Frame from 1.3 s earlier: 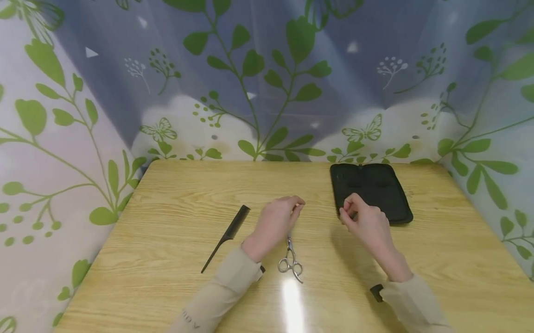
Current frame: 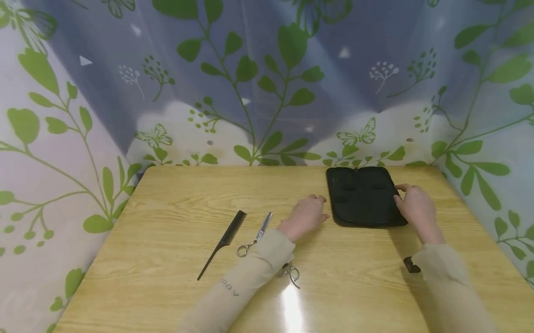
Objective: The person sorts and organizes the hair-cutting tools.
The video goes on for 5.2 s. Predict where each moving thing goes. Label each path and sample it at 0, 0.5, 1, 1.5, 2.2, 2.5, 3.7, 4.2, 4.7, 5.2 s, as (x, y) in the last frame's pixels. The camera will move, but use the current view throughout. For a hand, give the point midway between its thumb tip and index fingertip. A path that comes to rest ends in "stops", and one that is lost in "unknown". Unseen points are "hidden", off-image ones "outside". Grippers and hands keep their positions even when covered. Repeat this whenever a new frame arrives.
black zip tool case: (365, 196) (366, 197) (360, 199) (356, 202) (348, 206) (344, 208) (335, 215) (330, 220) (329, 221) (325, 222)
left hand: (323, 206) (331, 208) (328, 214) (324, 218) (316, 224) (311, 225) (302, 234) (300, 239) (301, 227) (296, 230)
right hand: (389, 190) (391, 194) (385, 199) (381, 202) (373, 205) (369, 207) (360, 213) (356, 217) (356, 218) (352, 220)

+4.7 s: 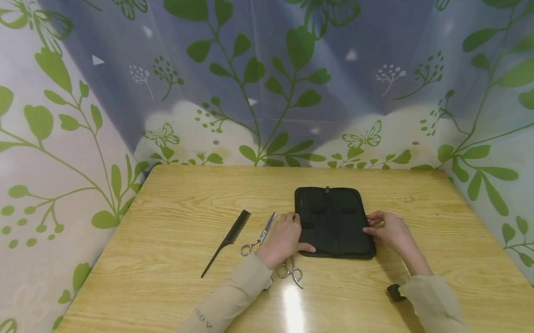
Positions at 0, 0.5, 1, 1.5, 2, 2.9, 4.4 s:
black zip tool case: (333, 222) (329, 223) (321, 225) (310, 226) (303, 226) (289, 225) (285, 225)
silver hair-cutting scissors: (290, 264) (291, 261) (285, 262) (271, 265) (264, 265) (246, 267) (241, 259)
left hand: (305, 228) (299, 231) (292, 232) (282, 233) (276, 234) (261, 234) (229, 220)
right hand: (360, 220) (356, 222) (348, 224) (338, 224) (332, 224) (317, 225) (313, 226)

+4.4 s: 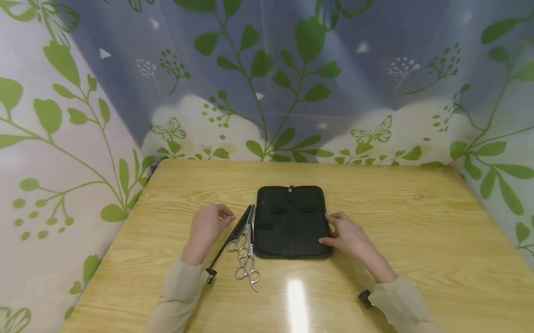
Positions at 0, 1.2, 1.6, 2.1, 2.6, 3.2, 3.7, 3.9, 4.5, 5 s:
black tail comb: (232, 238) (231, 235) (224, 229) (236, 212) (264, 222) (301, 235) (306, 238) (312, 241) (327, 257) (324, 252)
left hand: (236, 216) (237, 235) (229, 225) (241, 212) (286, 220) (295, 227) (294, 223) (285, 216) (278, 225) (276, 230)
right hand: (320, 223) (320, 224) (320, 223) (312, 215) (307, 225) (308, 231) (311, 232) (317, 234) (333, 251) (331, 251)

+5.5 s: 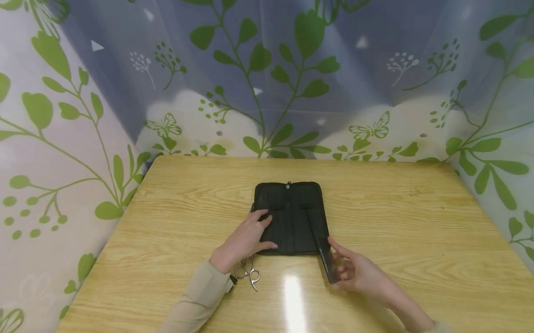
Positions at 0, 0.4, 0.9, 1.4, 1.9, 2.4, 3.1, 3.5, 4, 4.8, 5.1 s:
black tail comb: (319, 249) (316, 242) (314, 234) (314, 233) (312, 234) (311, 233) (311, 229) (311, 224) stops
right hand: (327, 256) (323, 252) (320, 244) (319, 249) (318, 250) (311, 252) (309, 247) (310, 240) stops

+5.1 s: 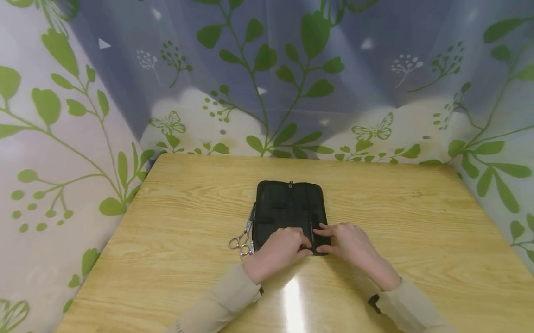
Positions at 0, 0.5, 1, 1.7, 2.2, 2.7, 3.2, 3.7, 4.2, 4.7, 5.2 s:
left hand: (309, 247) (307, 247) (308, 246) (304, 242) (304, 244) (303, 243) (263, 202) (248, 218) (249, 225) (248, 228) (245, 232)

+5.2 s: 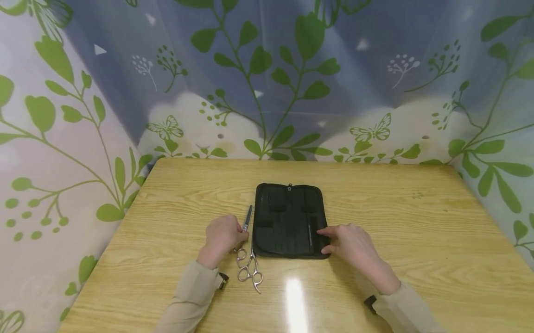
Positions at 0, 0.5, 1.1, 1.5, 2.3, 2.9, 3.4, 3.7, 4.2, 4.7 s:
silver thinning scissors: (244, 231) (241, 226) (238, 218) (251, 215) (294, 233) (286, 227) (288, 222) (302, 219) (306, 229) (303, 230)
left hand: (243, 236) (242, 230) (243, 219) (255, 216) (294, 235) (290, 224) (285, 218) (293, 220) (299, 232) (301, 238)
right hand: (317, 238) (317, 238) (318, 238) (315, 233) (282, 248) (286, 248) (303, 227) (320, 210) (321, 203) (307, 197)

